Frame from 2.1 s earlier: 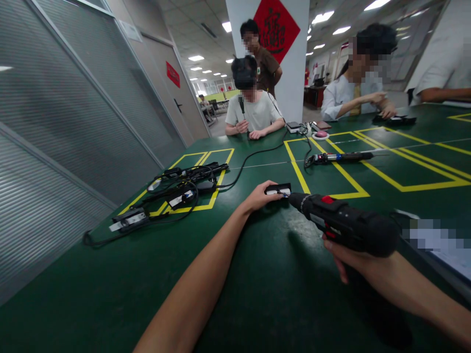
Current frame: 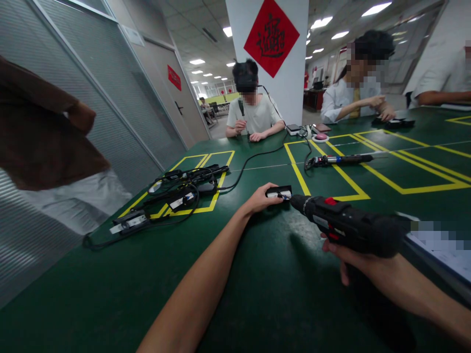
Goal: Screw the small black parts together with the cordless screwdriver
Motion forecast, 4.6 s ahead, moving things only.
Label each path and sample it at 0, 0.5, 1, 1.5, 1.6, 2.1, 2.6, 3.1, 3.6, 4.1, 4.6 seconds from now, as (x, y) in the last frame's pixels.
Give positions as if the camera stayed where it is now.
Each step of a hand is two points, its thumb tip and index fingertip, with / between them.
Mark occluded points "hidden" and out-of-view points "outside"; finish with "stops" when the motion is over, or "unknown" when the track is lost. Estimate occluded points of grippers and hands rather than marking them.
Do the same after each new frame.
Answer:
right hand: (330, 241)/(333, 259) (333, 241)/(328, 247) (332, 240)/(332, 250) (331, 239)/(331, 250) (332, 240)/(329, 247) (332, 242)/(331, 256) (331, 242)/(348, 269) (332, 241)/(346, 266) (332, 243)/(342, 263) (332, 241)/(350, 268) (331, 241)/(348, 268)

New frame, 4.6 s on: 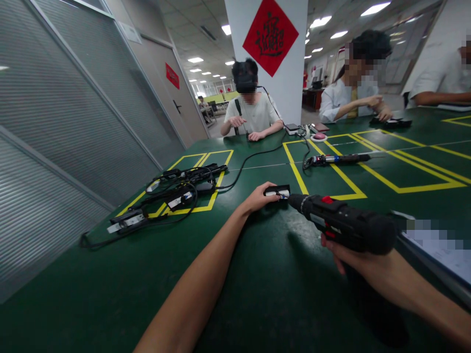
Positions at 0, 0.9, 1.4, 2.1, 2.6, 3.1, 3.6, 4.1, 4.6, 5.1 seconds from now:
right hand: (327, 240)/(343, 267) (325, 240)/(344, 269) (325, 240)/(342, 267) (326, 239)/(343, 269) (326, 239)/(344, 267) (326, 241)/(343, 265) (326, 240)/(341, 268) (326, 239)/(343, 269) (329, 243)/(331, 257) (329, 242)/(330, 255)

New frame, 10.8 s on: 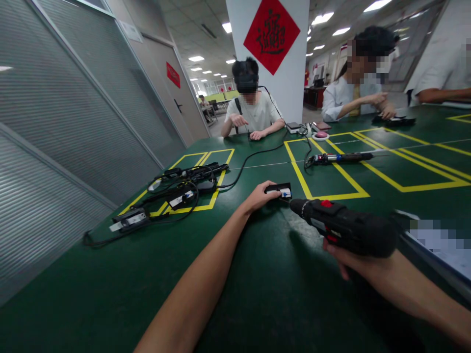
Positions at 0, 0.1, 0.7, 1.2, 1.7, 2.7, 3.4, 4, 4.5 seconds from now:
right hand: (328, 245)/(349, 274) (328, 245)/(347, 270) (328, 244)/(336, 262) (328, 245)/(346, 270) (328, 243)/(346, 273) unknown

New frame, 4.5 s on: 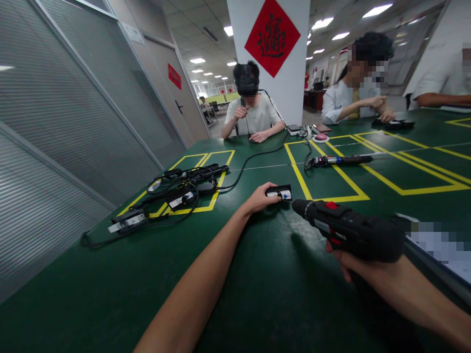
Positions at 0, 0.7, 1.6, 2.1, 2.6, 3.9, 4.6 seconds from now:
right hand: (335, 247)/(333, 255) (334, 243)/(330, 248) (334, 246)/(327, 244) (333, 245)/(330, 250) (331, 245)/(345, 269) (332, 246)/(348, 273) (333, 244)/(349, 272)

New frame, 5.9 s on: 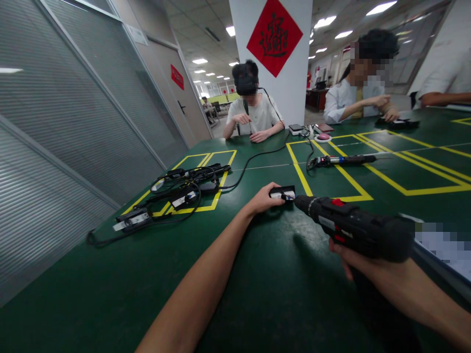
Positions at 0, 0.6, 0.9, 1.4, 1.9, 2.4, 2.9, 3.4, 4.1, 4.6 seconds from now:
right hand: (336, 244)/(344, 265) (334, 244)/(351, 270) (336, 244)/(350, 271) (336, 242)/(339, 257) (336, 242)/(345, 267) (333, 243)/(352, 272) (337, 242)/(343, 262) (336, 242)/(351, 271) (337, 242)/(340, 259) (342, 250)/(337, 252)

